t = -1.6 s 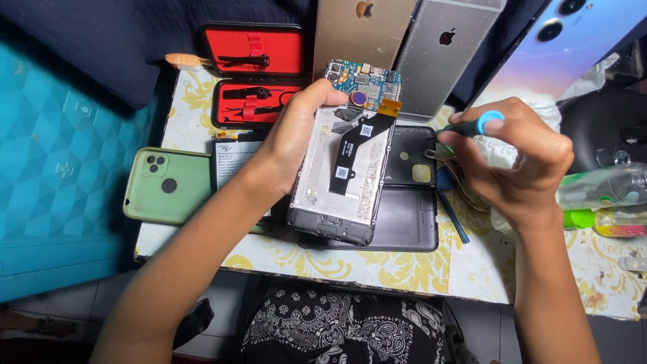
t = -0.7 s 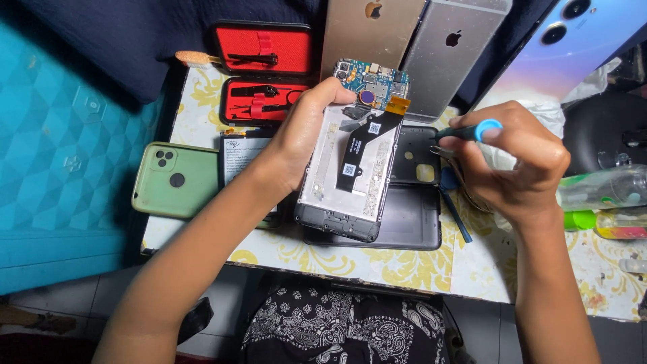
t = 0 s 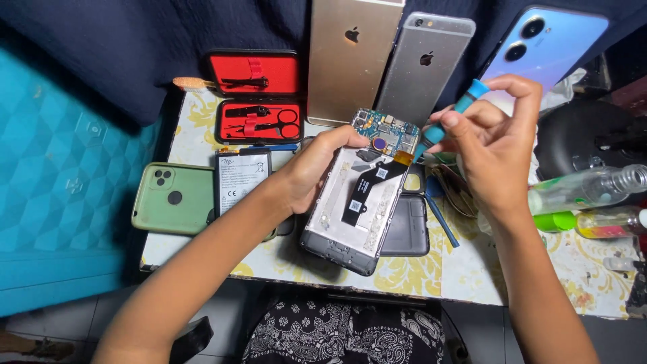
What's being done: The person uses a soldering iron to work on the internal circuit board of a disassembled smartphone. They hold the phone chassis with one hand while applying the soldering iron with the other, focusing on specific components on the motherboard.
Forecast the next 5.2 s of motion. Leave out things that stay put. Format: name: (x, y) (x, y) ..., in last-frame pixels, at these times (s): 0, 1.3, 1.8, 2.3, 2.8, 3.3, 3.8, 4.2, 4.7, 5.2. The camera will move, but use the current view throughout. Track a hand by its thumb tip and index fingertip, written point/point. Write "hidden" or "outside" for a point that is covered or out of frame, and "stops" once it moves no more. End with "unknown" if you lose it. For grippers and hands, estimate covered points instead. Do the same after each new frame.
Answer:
disassembled smartphone chassis with circuit board: (361, 192) (353, 222) (355, 218) (359, 219) stops
teal precision screwdriver: (448, 120) (525, 115) (521, 117) (522, 120) (526, 117) (536, 118) (540, 106) (515, 112) stops
left hand: (366, 141)/(368, 163) (336, 185)/(328, 161) (341, 188)/(308, 153) (343, 161)/(337, 165) (401, 152)/(404, 159) (388, 152)/(403, 165) (408, 125)/(409, 124) (394, 127)/(395, 125) stops
right hand: (449, 112)/(489, 89) (556, 79)/(627, 73) (548, 80)/(618, 73) (549, 79)/(617, 74) (550, 81)/(624, 72) (563, 79)/(642, 73) (564, 85)/(645, 92) (538, 96)/(618, 111) stops

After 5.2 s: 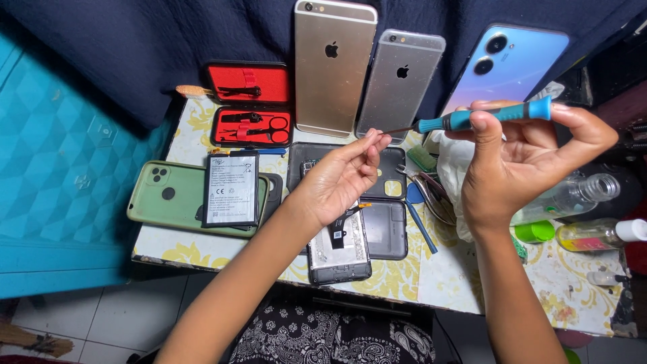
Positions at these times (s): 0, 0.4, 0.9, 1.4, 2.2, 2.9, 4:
disassembled smartphone chassis with circuit board: (338, 223) (338, 223) (338, 223) (338, 223) (338, 217) (336, 209) (376, 195)
teal precision screwdriver: (467, 120) (467, 119) (474, 115) (498, 113) (480, 122) (503, 112) (442, 139)
left hand: (373, 134)/(376, 132) (373, 134)/(379, 132) (374, 134)/(386, 131) (307, 193)/(318, 190) (345, 215)/(299, 187) (343, 193)/(332, 176) (369, 173)/(371, 164)
right hand: (488, 106)/(551, 121) (483, 105)/(548, 119) (494, 103)/(560, 118) (532, 100)/(600, 114) (505, 104)/(573, 122) (548, 96)/(602, 115) (458, 131)/(517, 136)

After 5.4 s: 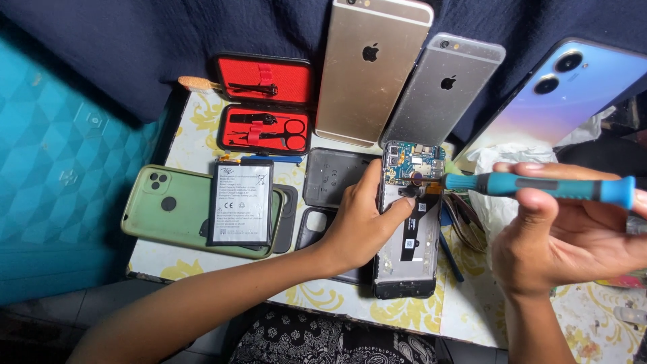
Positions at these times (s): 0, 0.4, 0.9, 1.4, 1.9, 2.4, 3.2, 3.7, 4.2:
disassembled smartphone chassis with circuit board: (408, 218) (413, 216) (413, 215) (410, 215) (408, 214) (401, 213) (376, 186) (384, 191) (363, 177)
teal precision screwdriver: (521, 186) (563, 176) (560, 176) (556, 175) (559, 172) (561, 172) (568, 146) (556, 148) (493, 151)
left hand: (408, 198)/(408, 179) (403, 196)/(393, 150) (405, 194)/(417, 164) (403, 194)/(415, 172) (401, 194)/(413, 175) (389, 174)/(407, 155) (371, 151)/(378, 130) (387, 152)/(388, 128) (369, 135)/(370, 111)
right hand: (539, 181)/(630, 192) (644, 188)/(622, 173) (639, 185)/(618, 170) (635, 182)/(608, 164) (634, 182)/(614, 168) (635, 180)/(621, 168) (610, 126)/(595, 140) (604, 129)/(594, 136) (504, 130)/(567, 127)

